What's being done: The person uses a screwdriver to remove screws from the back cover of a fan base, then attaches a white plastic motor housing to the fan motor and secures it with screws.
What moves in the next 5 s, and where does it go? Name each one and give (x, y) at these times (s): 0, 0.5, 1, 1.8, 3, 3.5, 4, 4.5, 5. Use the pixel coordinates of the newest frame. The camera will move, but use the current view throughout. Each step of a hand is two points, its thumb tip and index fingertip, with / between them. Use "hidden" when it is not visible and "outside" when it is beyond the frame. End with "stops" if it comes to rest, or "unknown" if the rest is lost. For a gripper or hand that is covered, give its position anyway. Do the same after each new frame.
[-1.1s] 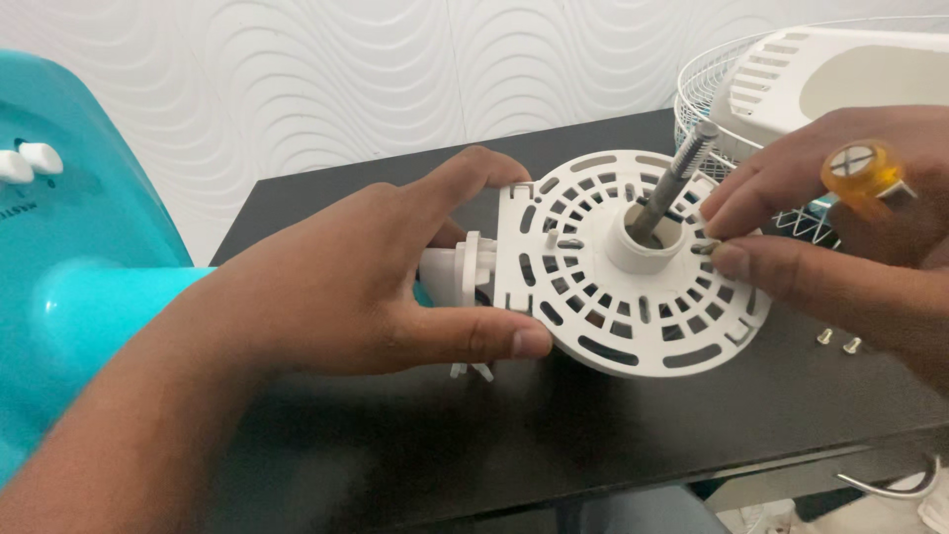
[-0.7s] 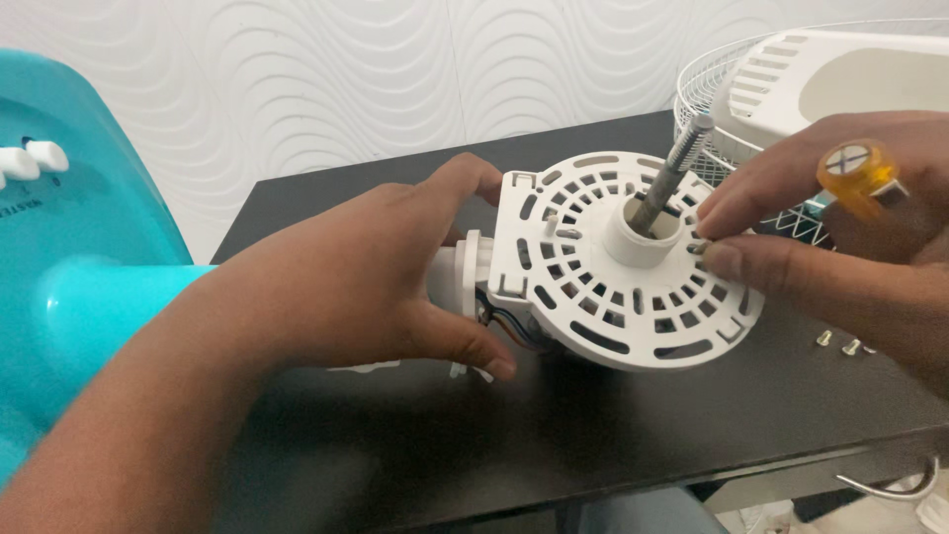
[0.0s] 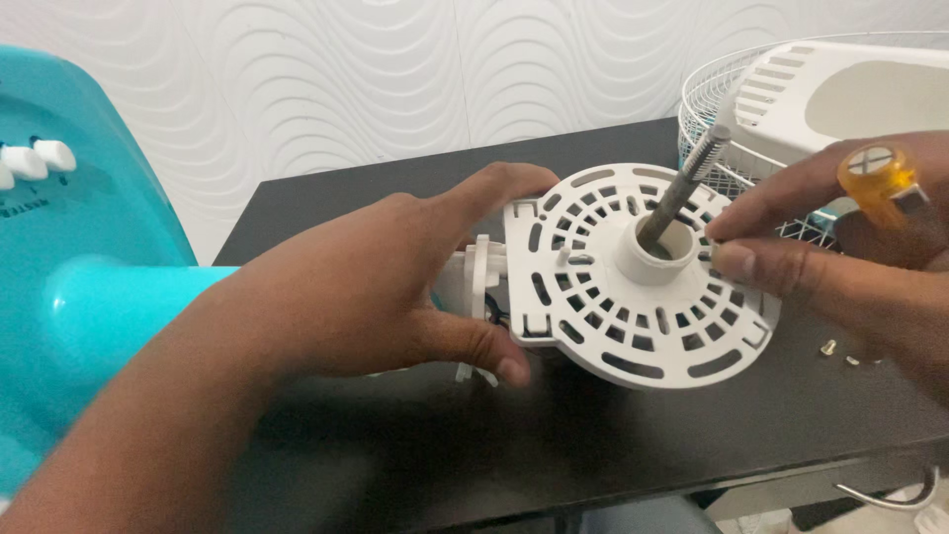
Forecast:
white round slotted motor cover: (644, 276) (643, 272) (642, 266) (645, 279) (651, 254) (658, 249) (661, 256) (656, 273) (657, 255)
orange-handled screwdriver: (884, 182) (907, 194) (913, 197) (869, 192) (870, 157) (895, 154) (893, 173) (848, 210) (841, 185)
small silver screw: (707, 249) (708, 239) (713, 245) (711, 252) (716, 238) (730, 236) (733, 240) (724, 254) (725, 237)
turquoise fan body with motor: (133, 314) (135, 315) (132, 313) (134, 311) (111, 307) (112, 312) stops
left hand: (535, 390)/(538, 181) (547, 385)/(538, 184) (533, 387)/(506, 194) (538, 383)/(507, 219) (548, 390)/(511, 221) (549, 398)/(522, 217) (542, 389)/(513, 218) (547, 403)/(498, 231) (563, 332)/(513, 168)
right hand: (719, 249)/(723, 234) (735, 244)/(740, 228) (746, 261)/(754, 238) (721, 260)/(733, 242) (704, 241)/(714, 215) (711, 252)/(726, 222) (736, 258)/(758, 232) (746, 259)/(745, 242) (736, 247)/(743, 219)

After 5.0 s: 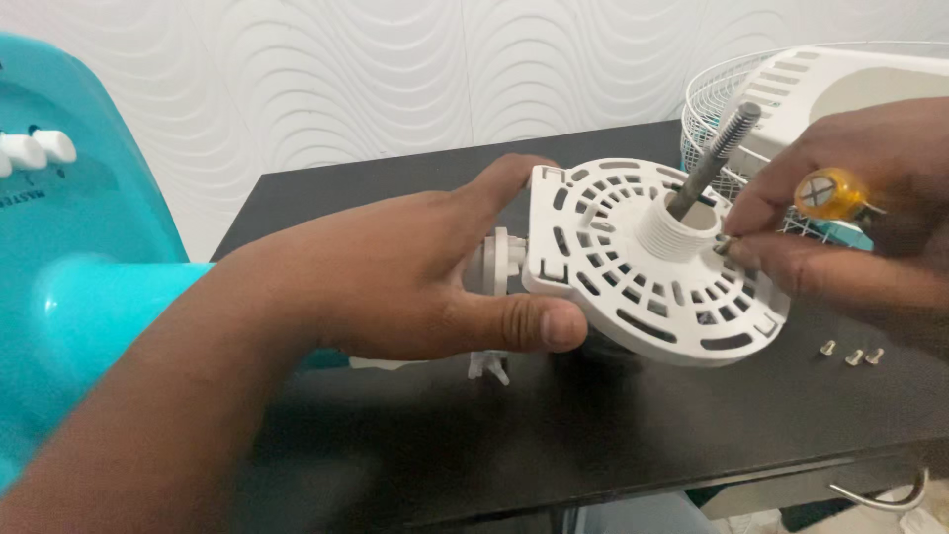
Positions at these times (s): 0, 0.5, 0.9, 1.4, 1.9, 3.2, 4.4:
orange-handled screwdriver: (833, 196) (809, 193) (819, 169) (886, 187) (906, 214) (893, 228) (884, 241)
small silver screw: (722, 245) (702, 244) (705, 242) (708, 240) (722, 252) (723, 249) hidden
turquoise fan body with motor: (126, 311) (125, 314) (130, 317) (129, 317) (133, 324) (144, 321) (145, 322)
left hand: (568, 334)/(517, 174) (560, 340)/(538, 161) (566, 354)/(542, 174) (564, 357)/(540, 163) (573, 367)/(556, 159) (559, 364)/(548, 150) (558, 371)/(556, 159)
right hand: (732, 254)/(740, 227) (718, 265)/(727, 235) (704, 259)/(726, 232) (728, 246)/(742, 230) (748, 286)/(770, 234) (728, 271)/(741, 223) (753, 270)/(752, 195)

